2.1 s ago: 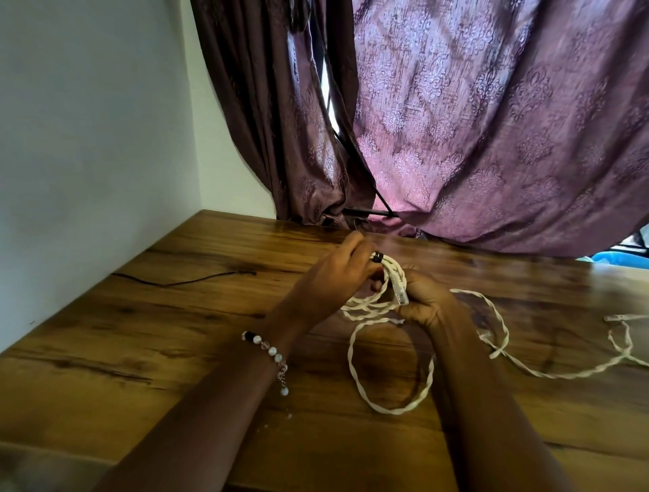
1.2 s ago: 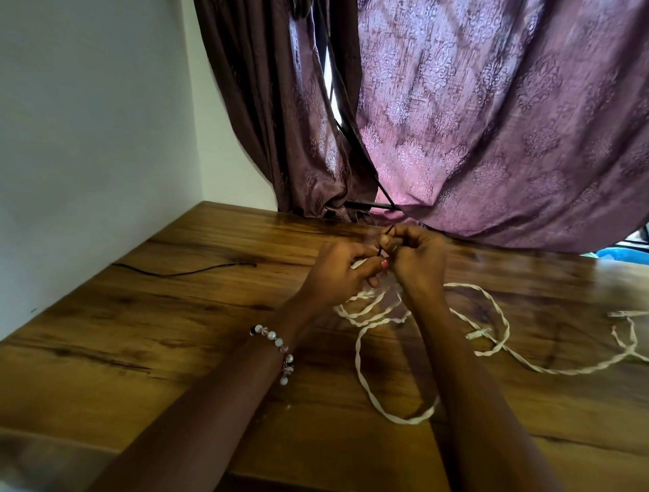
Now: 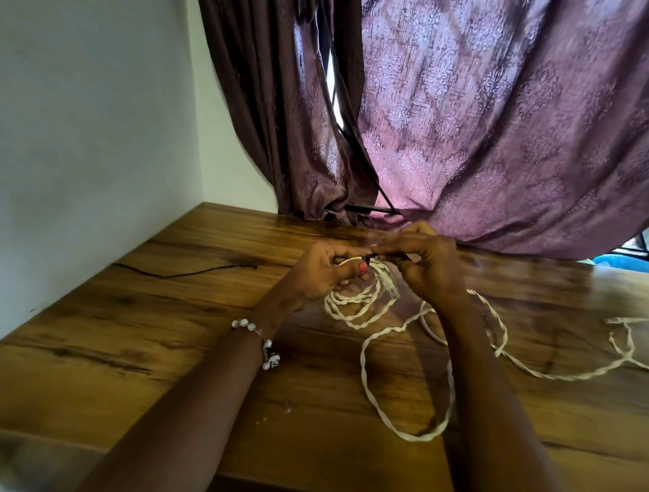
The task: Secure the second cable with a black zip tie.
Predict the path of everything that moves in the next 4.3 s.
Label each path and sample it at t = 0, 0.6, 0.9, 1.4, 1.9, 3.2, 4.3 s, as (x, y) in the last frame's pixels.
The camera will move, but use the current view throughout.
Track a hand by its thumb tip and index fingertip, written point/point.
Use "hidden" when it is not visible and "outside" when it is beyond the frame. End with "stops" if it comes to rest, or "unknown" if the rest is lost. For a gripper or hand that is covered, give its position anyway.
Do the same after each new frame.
left hand: (366, 264)/(372, 258) (359, 261)/(366, 252) (361, 261)/(368, 254) (361, 262)/(366, 262) (361, 260)/(366, 254) (361, 261)/(364, 249) (362, 262)/(359, 250)
right hand: (386, 256)/(374, 243) (399, 264)/(372, 250) (394, 257)/(371, 249) (375, 249)/(362, 250) (391, 258)/(373, 250) (392, 260)/(374, 247) (393, 255)/(374, 240)

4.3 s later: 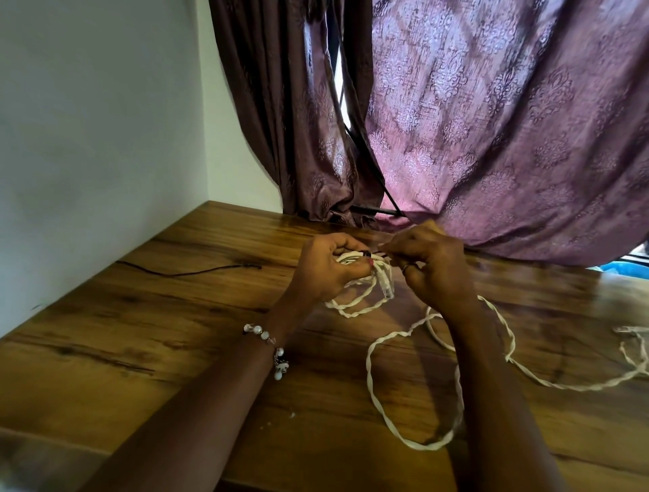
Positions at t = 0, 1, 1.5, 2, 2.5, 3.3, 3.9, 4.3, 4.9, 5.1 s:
coiled white twisted cable: (363, 287) (361, 292) (366, 294) (376, 292) (369, 294) (363, 293) (360, 293) (364, 292) (365, 297) (368, 299)
black zip tie: (368, 254) (370, 260) (375, 270) (379, 267) (374, 267) (368, 262) (366, 263) (368, 259) (369, 266) (371, 267)
left hand: (369, 265)/(366, 253) (374, 272)/(369, 258) (374, 280)/(376, 265) (383, 280)/(379, 263) (375, 279)/(376, 263) (371, 272)/(366, 259) (368, 275)/(366, 260) (372, 270)/(366, 256) (373, 277)/(363, 263) (374, 277)/(366, 267)
right hand: (401, 259)/(382, 243) (392, 265)/(372, 249) (393, 267)/(384, 236) (390, 267)/(390, 248) (384, 265)/(388, 251) (378, 262)/(378, 241) (377, 257)/(381, 244) (376, 251)/(385, 235) (383, 267)/(375, 260) (379, 267)/(371, 259)

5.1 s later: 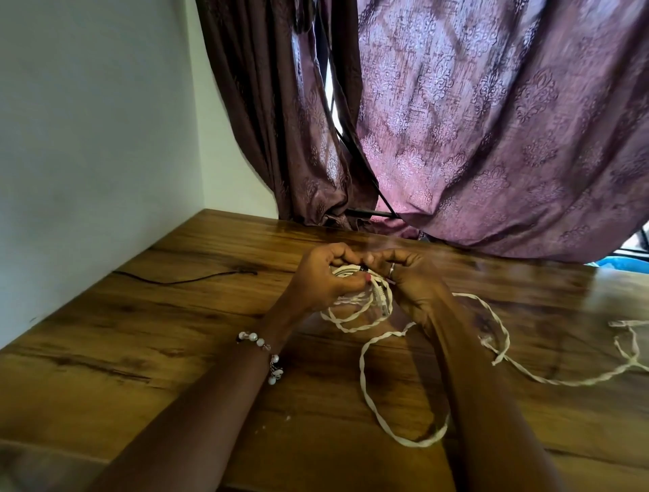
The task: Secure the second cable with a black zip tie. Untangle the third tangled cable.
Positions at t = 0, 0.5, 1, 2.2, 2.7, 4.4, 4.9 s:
coiled white twisted cable: (361, 300) (349, 266) (512, 299) hidden outside stops
black zip tie: (364, 269) (340, 235) (497, 266) hidden outside stops
long white twisted cable: (497, 351) (497, 351) (497, 351) (497, 351) (469, 346) (399, 308) (404, 289)
left hand: (367, 279)/(359, 269) (333, 234)/(343, 232) (496, 260)/(503, 273) (579, 352)/(596, 356) (405, 355)/(403, 346) (367, 272)/(370, 273) (328, 262)/(324, 265)
right hand: (373, 269)/(364, 261) (370, 253)/(367, 249) (565, 285)/(557, 287) outside (507, 340)/(501, 323) unknown

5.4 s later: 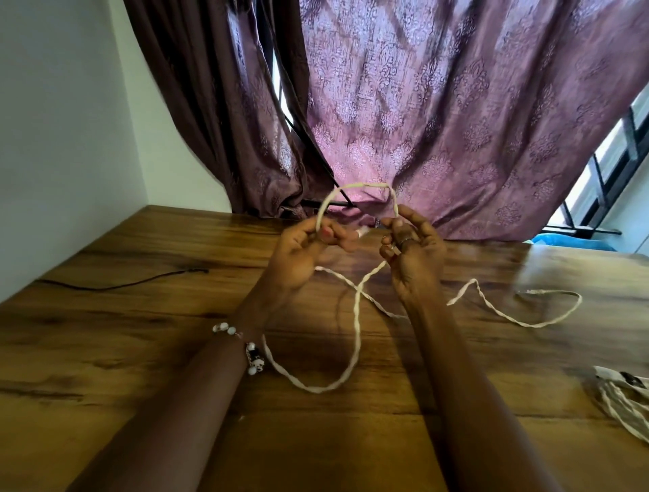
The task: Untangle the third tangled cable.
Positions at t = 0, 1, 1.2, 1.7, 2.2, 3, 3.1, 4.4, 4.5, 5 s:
long white twisted cable: (359, 288) (329, 302) (341, 318) (341, 312) (335, 296) (303, 310) (306, 314) (357, 245) (344, 242) (324, 267)
left hand: (335, 232)/(346, 237) (305, 235)/(298, 198) (313, 243)/(327, 225) (288, 226)/(294, 205) (314, 227)/(317, 255) (279, 215)/(281, 202) (294, 235)/(295, 218) (297, 231)/(280, 255) (284, 223)/(271, 247) (303, 234)/(313, 255)
right hand: (392, 226)/(396, 214) (324, 265)/(319, 265) (345, 246)/(335, 234) (334, 258)/(321, 256) (344, 241)/(352, 233) (328, 296)/(323, 291) (329, 294)/(322, 284) (406, 244)/(409, 241) (396, 248)/(398, 242) (434, 233)/(434, 232)

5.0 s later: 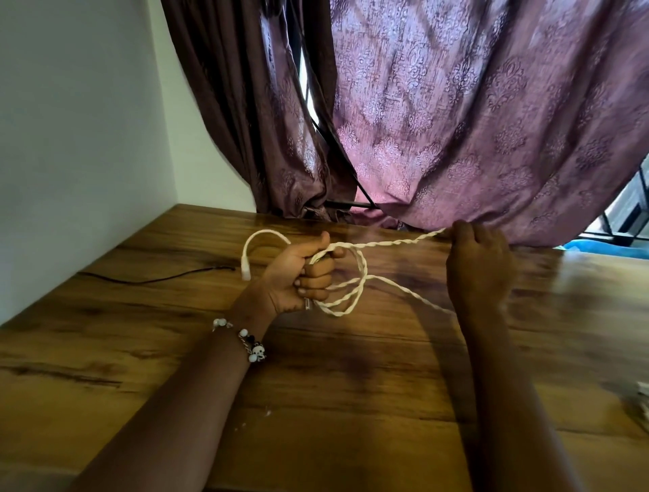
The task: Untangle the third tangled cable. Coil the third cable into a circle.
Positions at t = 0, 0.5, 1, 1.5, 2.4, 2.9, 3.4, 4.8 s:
long white twisted cable: (350, 269) (348, 250) (322, 256) (322, 253) (363, 293) (342, 264) (288, 240) (357, 306)
left hand: (328, 235)/(339, 257) (320, 208)/(333, 222) (309, 208)/(320, 217) (363, 264)/(359, 266) (361, 245)/(344, 265) (295, 215)/(304, 241) (249, 214)/(253, 230) (354, 234)/(354, 265)
right hand: (463, 237)/(462, 236) (433, 263)/(434, 247) (387, 271)/(381, 271) (389, 284)/(383, 268) (377, 258)/(380, 271) (379, 282)/(374, 276) (417, 275)/(405, 275) (366, 246)/(350, 246)

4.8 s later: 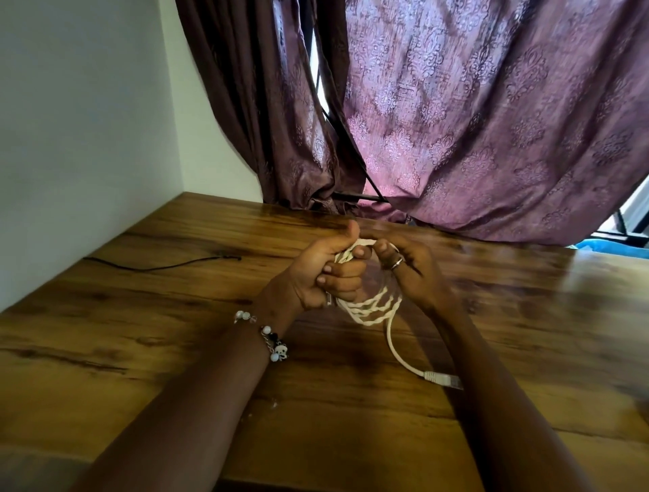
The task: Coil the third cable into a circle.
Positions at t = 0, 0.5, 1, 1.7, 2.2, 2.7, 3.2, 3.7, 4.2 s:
long white twisted cable: (367, 299) (367, 303) (341, 250) (335, 241) (349, 243) (365, 269) (371, 265) (358, 255) (349, 273)
left hand: (366, 225)/(366, 257) (368, 233)/(367, 260) (313, 212)/(306, 231) (311, 208)/(331, 229) (349, 223)/(363, 230) (364, 227)/(368, 245) (357, 238)/(371, 238) (335, 219)/(345, 235) (338, 222)/(342, 246)
right hand: (378, 238)/(361, 238) (377, 237)/(372, 264) (365, 287)/(358, 255) (345, 269)/(342, 268) (343, 267)/(352, 266) (365, 261)/(361, 239) (405, 235)/(394, 246) (393, 231)/(369, 243) (353, 255)/(361, 217)

